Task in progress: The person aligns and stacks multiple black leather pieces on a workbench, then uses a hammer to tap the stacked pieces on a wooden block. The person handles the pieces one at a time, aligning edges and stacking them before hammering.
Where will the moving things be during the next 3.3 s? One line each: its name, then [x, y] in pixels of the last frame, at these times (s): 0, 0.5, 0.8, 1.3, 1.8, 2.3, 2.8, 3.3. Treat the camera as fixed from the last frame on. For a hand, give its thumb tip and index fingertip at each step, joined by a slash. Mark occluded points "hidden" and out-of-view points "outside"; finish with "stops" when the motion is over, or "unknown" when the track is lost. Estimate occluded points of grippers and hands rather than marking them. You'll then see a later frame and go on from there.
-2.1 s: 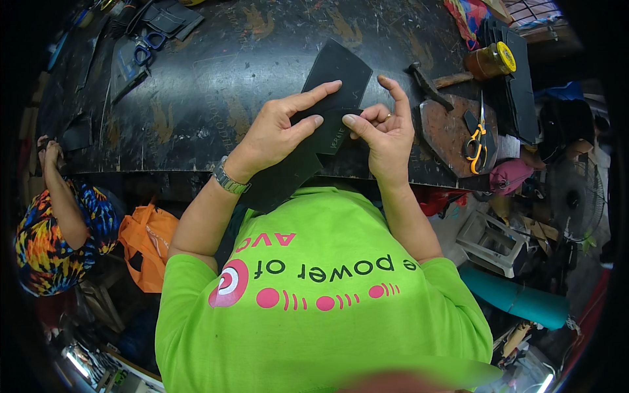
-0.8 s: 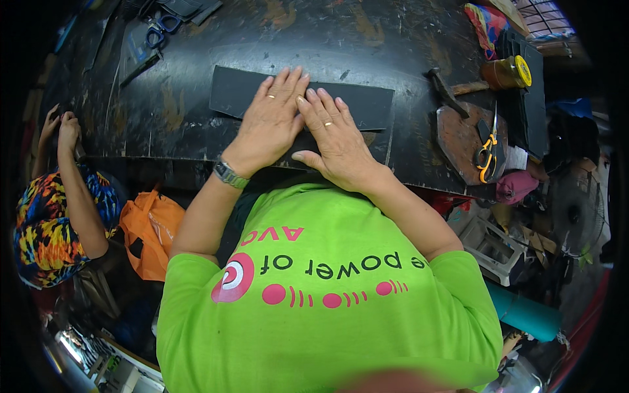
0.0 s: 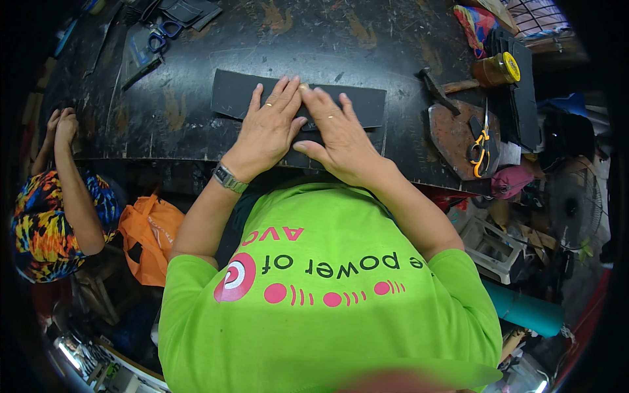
left hand: [300, 120]/[302, 88] [281, 100]/[280, 70] [264, 98]/[258, 69] [326, 127]/[337, 107] [322, 133]/[322, 127] [295, 119]/[308, 117] [261, 120]/[261, 106] [273, 122]/[262, 85]
right hand: [297, 146]/[306, 88] [303, 149]/[304, 99] [319, 158]/[324, 109] [332, 138]/[330, 118] [350, 136]/[325, 131] [366, 123]/[369, 86] [502, 100]/[540, 88] [510, 90]/[542, 94]

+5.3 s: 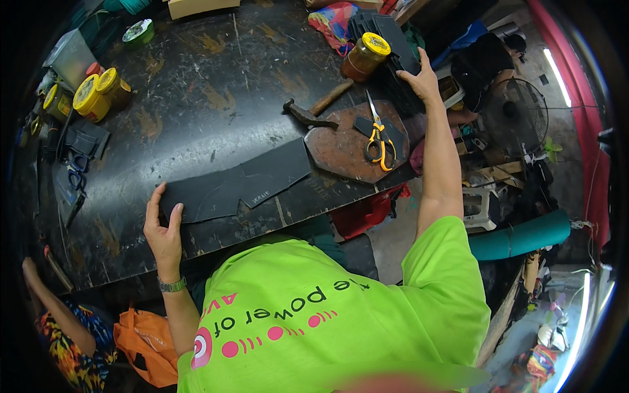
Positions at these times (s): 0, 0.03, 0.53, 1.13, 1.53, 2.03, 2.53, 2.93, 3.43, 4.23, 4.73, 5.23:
stack of black leather pieces: hidden hidden hidden hidden hidden [400, 49] [401, 48] [424, 32] [222, 178] [212, 207] [183, 206] [171, 201]
orange-handled scissors: [377, 132] [377, 132] [377, 132] [377, 132] [377, 132] [377, 132] [377, 132] [377, 132] [377, 132] [377, 132] [381, 126] [331, 92]
left hand: [178, 206]/[162, 185] [178, 206]/[162, 185] [177, 206]/[164, 184] [177, 205]/[164, 184] [177, 205]/[164, 184] [176, 205]/[165, 183] [175, 205]/[162, 185] [165, 202]/[147, 184] [147, 201]/[141, 179] [162, 216]/[147, 198] [131, 221]/[124, 213] [119, 228]/[117, 218]
right hand: [396, 72]/[419, 47] [397, 71]/[420, 48] [402, 67]/[424, 51] [412, 63]/[427, 51] [412, 61]/[424, 50] [400, 70]/[420, 51] [412, 63]/[425, 50] [419, 50]/[446, 32] [276, 180]/[236, 144] [255, 195]/[235, 160] [374, 130]/[385, 102] [332, 103]/[329, 81]

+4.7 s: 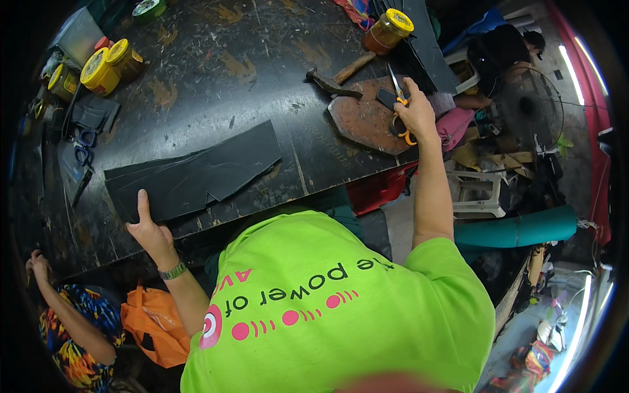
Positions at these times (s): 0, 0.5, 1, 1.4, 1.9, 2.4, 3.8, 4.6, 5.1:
stack of black leather pieces: [197, 177] [184, 173] [188, 169] [191, 173] [178, 169] [166, 166] [192, 169] [219, 137] [224, 140]
orange-handled scissors: [402, 101] [356, 63] [305, 38] stops
wooden-handled hammer: [342, 77] [342, 77] [342, 77] [342, 77] [342, 77] [342, 77] [291, 55] [299, 63] [299, 63]
brown octagonal slab: [370, 116] [370, 116] [370, 116] [375, 115] [339, 124] [230, 152] [218, 174] stops
small black leather scrap: [387, 99] [387, 99] [387, 99] [387, 99] [358, 108] [245, 128] [376, 91] stops
left hand: [141, 194]/[134, 186] [129, 202]/[126, 192] [131, 198]/[129, 189] [132, 200]/[130, 191] [119, 209]/[124, 197] [115, 218]/[120, 203] [135, 197]/[125, 186] [163, 188]/[149, 156] [183, 176]/[158, 148]
right hand: [395, 105]/[406, 78] [355, 74]/[352, 54] [309, 44]/[312, 25] [394, 83]/[411, 75] [364, 88]/[393, 75] [265, 138]/[274, 94] [292, 66]/[292, 40] [302, 120]/[305, 64] [299, 127]/[288, 98]

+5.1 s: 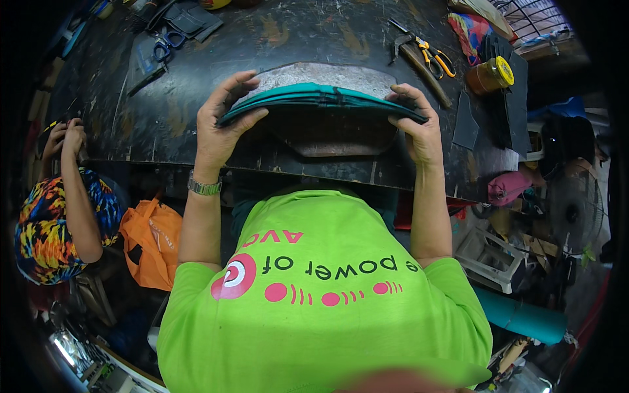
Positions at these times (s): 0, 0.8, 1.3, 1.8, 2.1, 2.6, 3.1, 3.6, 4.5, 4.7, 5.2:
stack of black leather pieces: [322, 98] [321, 110] [318, 111] [316, 113] [311, 118] [318, 100] [326, 106] stops
wooden-handled hammer: [418, 67] [418, 67] [418, 67] [418, 67] [418, 67] [418, 67] [418, 67] [418, 67] [431, 102] [426, 107] [402, 102]
left hand: [267, 110]/[255, 74] [287, 118]/[283, 54] [284, 140]/[307, 85] [251, 104]/[230, 64] [240, 114]/[218, 70] [266, 118]/[262, 87] [274, 101]/[252, 57] [298, 138]/[313, 89] [308, 135]/[306, 99] stops
right hand: [390, 121]/[393, 90] [367, 122]/[378, 54] [364, 136]/[349, 71] [378, 124]/[381, 70] [390, 123]/[386, 94] [388, 115]/[385, 92] [379, 101]/[373, 64] [364, 128]/[353, 70] [429, 124]/[425, 104] [435, 138]/[431, 116] [406, 130]/[405, 103]

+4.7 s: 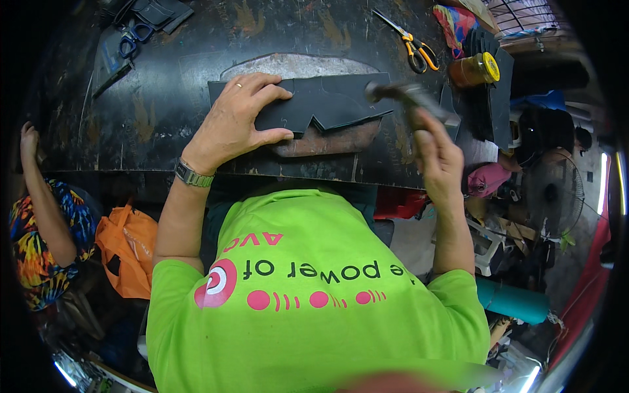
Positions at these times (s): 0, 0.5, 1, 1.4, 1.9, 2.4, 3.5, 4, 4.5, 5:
stack of black leather pieces: [305, 103] [304, 103] [300, 105] [293, 108] [295, 109] [297, 101] [303, 104] [298, 107] [303, 107] [298, 108]
wooden-handled hammer: [413, 104] [390, 100] [355, 75] [333, 81] [337, 85] [298, 122] [367, 60] [359, 87] [422, 112] [353, 84]
left hand: [283, 133]/[284, 94] [285, 133]/[284, 93] [286, 133]/[289, 81] [256, 107]/[262, 83] [251, 102]/[259, 79] [249, 128]/[258, 86] [248, 141]/[256, 107] [246, 140]/[254, 109] [243, 141]/[250, 109] [243, 141]/[253, 104]
right hand: [420, 135]/[417, 112] [393, 129]/[392, 100] [373, 98]/[371, 71] [353, 110]/[352, 82] [337, 131]/[333, 99] [319, 147]/[312, 118] [358, 101]/[357, 72] [375, 112]/[373, 89] [410, 141]/[407, 121] [372, 113]/[371, 90]

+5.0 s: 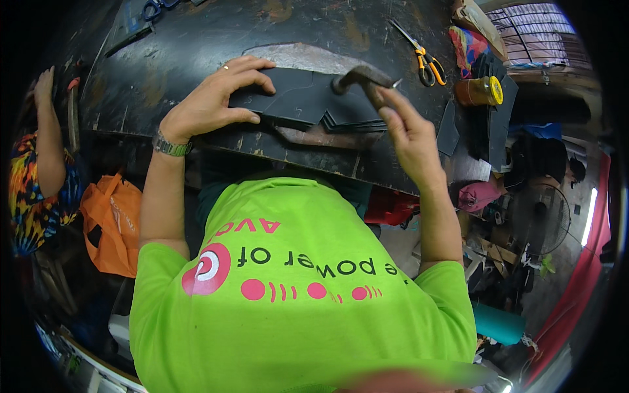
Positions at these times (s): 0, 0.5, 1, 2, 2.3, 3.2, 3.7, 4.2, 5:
stack of black leather pieces: [313, 98] [308, 99] [318, 93] [332, 78] [304, 16] outside stops
wooden-handled hammer: [369, 84] [354, 77] [313, 110] [418, 117] stops
left hand: [251, 122]/[269, 87] [253, 119]/[275, 49] [253, 123]/[277, 59] [260, 83]/[267, 63] [250, 23]/[253, 8] [361, 33]/[369, 33] [340, 20]/[346, 39] [336, 11]/[343, 41] [333, 20]/[329, 32]
right hand: [381, 114]/[383, 93] [349, 116]/[350, 94] [337, 131]/[337, 112] [391, 90]/[413, 53] [355, 94]/[395, 60] [344, 45]/[353, 19] [341, 56]/[332, 25] [342, 58]/[332, 26] [336, 63]/[323, 32]

